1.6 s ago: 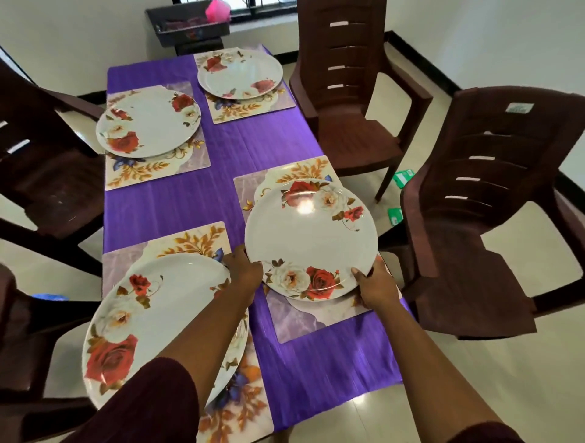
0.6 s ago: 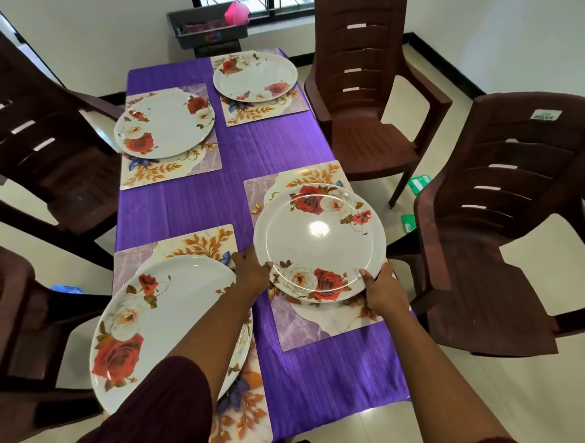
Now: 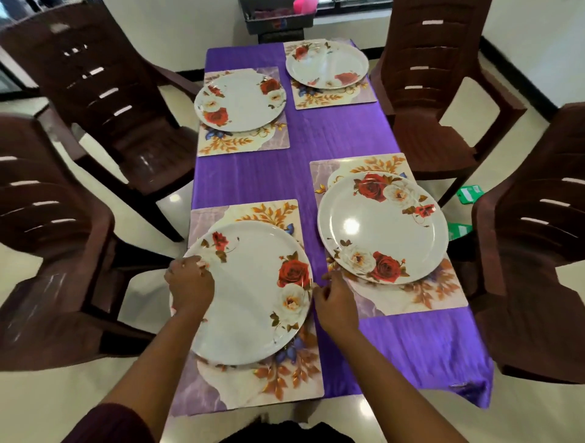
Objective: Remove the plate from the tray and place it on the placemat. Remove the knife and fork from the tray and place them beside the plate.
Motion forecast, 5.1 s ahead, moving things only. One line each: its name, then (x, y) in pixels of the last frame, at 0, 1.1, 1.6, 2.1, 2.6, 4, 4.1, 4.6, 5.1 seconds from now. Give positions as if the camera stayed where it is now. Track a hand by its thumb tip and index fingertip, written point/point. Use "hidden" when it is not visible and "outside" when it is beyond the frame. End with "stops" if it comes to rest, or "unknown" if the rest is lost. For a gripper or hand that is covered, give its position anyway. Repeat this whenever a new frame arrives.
left hand: (199, 277)/(194, 266) (188, 295)/(174, 277) (343, 296)/(369, 279) (350, 287)/(373, 264) (340, 322)/(350, 280) outside outside outside outside
right hand: (315, 285)/(320, 281) (308, 300)/(313, 292) (406, 277)/(424, 280) (406, 277)/(420, 276) (405, 303)/(425, 292) outside outside outside outside

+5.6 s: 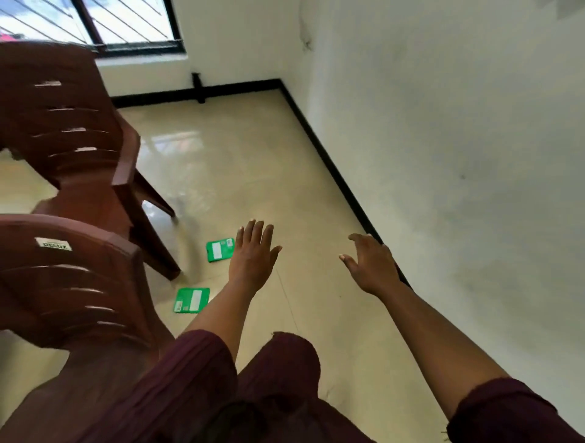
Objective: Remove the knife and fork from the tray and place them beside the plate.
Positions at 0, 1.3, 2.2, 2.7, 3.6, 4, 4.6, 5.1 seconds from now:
left hand: (275, 245)/(264, 228) (192, 64)/(188, 61) (88, 39)/(79, 34) (19, 28)/(7, 24) outside outside outside outside
right hand: (342, 249)/(350, 233) (235, 48)/(234, 45) (116, 19)/(114, 18) (50, 8)/(49, 8) outside outside outside outside

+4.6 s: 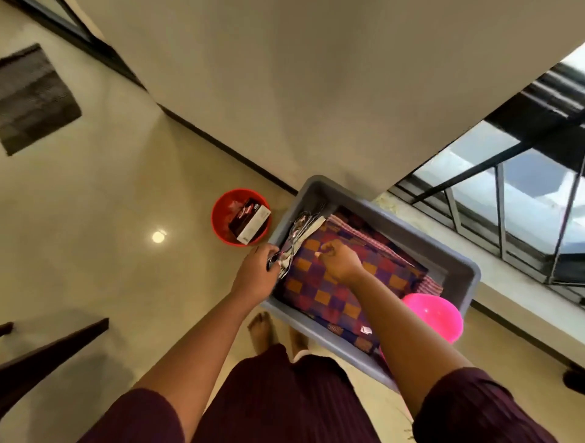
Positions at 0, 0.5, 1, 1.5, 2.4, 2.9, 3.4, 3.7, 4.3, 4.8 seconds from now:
bunch of steel table knives: (302, 237) (308, 232) (324, 236) (299, 236) (280, 237) (300, 238) (289, 251) (276, 232) (265, 244) (271, 247)
steel spoon: hidden hidden hidden hidden hidden hidden hidden hidden (301, 252) (345, 245)
left hand: (278, 260)/(278, 248) (298, 248)/(300, 225) (313, 248)/(308, 228) (294, 243)/(303, 236) (279, 248)/(284, 239) (293, 250)/(301, 246) (288, 259)/(292, 243) (277, 237)/(283, 225) (267, 250)/(271, 238) (274, 257)/(278, 247)
right hand: (317, 251)/(323, 249) (313, 234)/(311, 233) (334, 236)/(331, 237) (319, 228)/(310, 230) (302, 219)/(306, 224) (325, 234)/(327, 236) (306, 234)/(303, 234) (289, 234)/(305, 228) (317, 243)/(312, 252) (349, 247)/(338, 242)

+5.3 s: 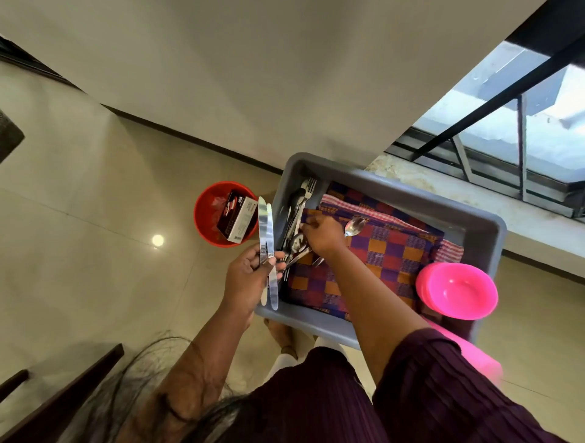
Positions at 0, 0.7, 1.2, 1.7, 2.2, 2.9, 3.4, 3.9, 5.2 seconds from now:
bunch of steel table knives: (268, 250) (265, 249) (271, 249) (263, 250) (254, 249) (277, 249) (265, 262) (256, 263) (282, 260)
steel table knife: hidden hidden (301, 202) (301, 202) (301, 202) (301, 202) (301, 203) (305, 203) (289, 261)
steel table knife: hidden hidden (289, 218) (289, 218) (290, 232) (291, 253) (275, 259) (261, 261) hidden
steel spoon: (344, 237) (344, 237) (344, 237) (344, 237) (344, 237) (344, 237) (344, 237) (344, 237) (325, 227)
bunch of steel forks and spoons: (298, 212) (296, 213) (316, 244) (315, 262) (315, 262) (315, 262) (315, 262) (315, 262) (309, 236)
left hand: (273, 259)/(276, 246) (269, 258)/(273, 245) (277, 259)/(280, 244) (268, 259)/(269, 242) (261, 259)/(260, 242) (289, 264)/(287, 247) (274, 275)/(272, 257) (264, 274)/(260, 254) (289, 274)/(284, 249)
right hand: (303, 224)/(306, 226) (295, 215)/(300, 220) (319, 232)/(327, 228) (290, 227)/(294, 226) (282, 224)/(281, 226) (288, 249)/(293, 249) (300, 209)/(308, 205) (303, 203)/(304, 202) (300, 246)/(313, 236)

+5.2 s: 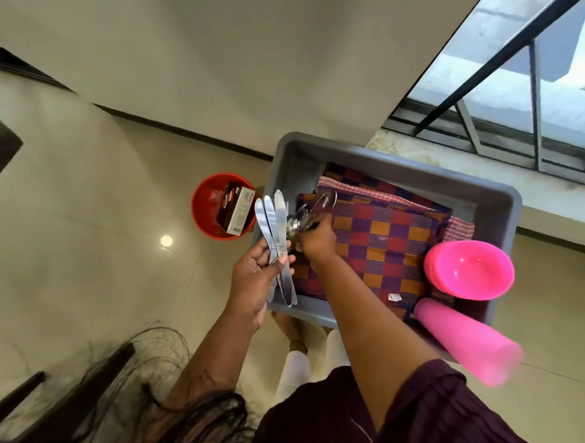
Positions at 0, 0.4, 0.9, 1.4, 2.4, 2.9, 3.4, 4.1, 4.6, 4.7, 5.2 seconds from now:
bunch of steel table knives: (276, 247) (289, 250) (265, 297) outside outside outside outside outside outside outside outside
steel table knife: (283, 247) (296, 251) (273, 295) outside outside outside outside outside outside outside outside
bunch of steel forks and spoons: (304, 219) (296, 195) hidden hidden hidden hidden hidden hidden hidden hidden hidden
left hand: (285, 260)/(278, 234) (298, 266)/(288, 240) (271, 327)/(260, 285) outside outside outside outside outside outside outside outside
right hand: (298, 232)/(310, 221) (318, 252)/(325, 246) (282, 221)/(269, 243) outside/(67, 432) outside outside outside outside outside outside outside

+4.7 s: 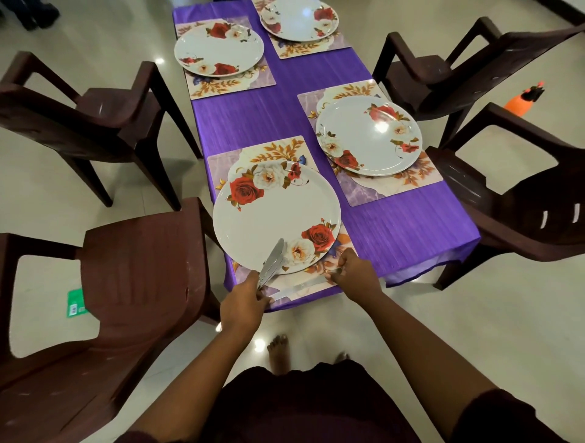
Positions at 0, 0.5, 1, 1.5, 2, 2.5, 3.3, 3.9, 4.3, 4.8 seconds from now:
bunch of steel table knives: (267, 272) (290, 256) (322, 249) (341, 212) (378, 184) (378, 203) (519, 220) outside outside outside
steel table knife: hidden hidden (337, 250) (393, 200) (421, 169) (417, 185) (558, 212) outside outside outside
left hand: (269, 293)/(258, 280) (302, 253)/(308, 248) (337, 241)/(343, 231) (355, 204)/(357, 209) (395, 177)/(394, 190) (396, 190)/(389, 188) (536, 200)/(527, 213) outside outside outside
right hand: (327, 272)/(340, 264) (363, 250)/(359, 255) (340, 234)/(339, 235) (396, 194)/(393, 192) (427, 163)/(423, 159) (444, 178)/(441, 173) (556, 208)/(541, 215) outside outside outside

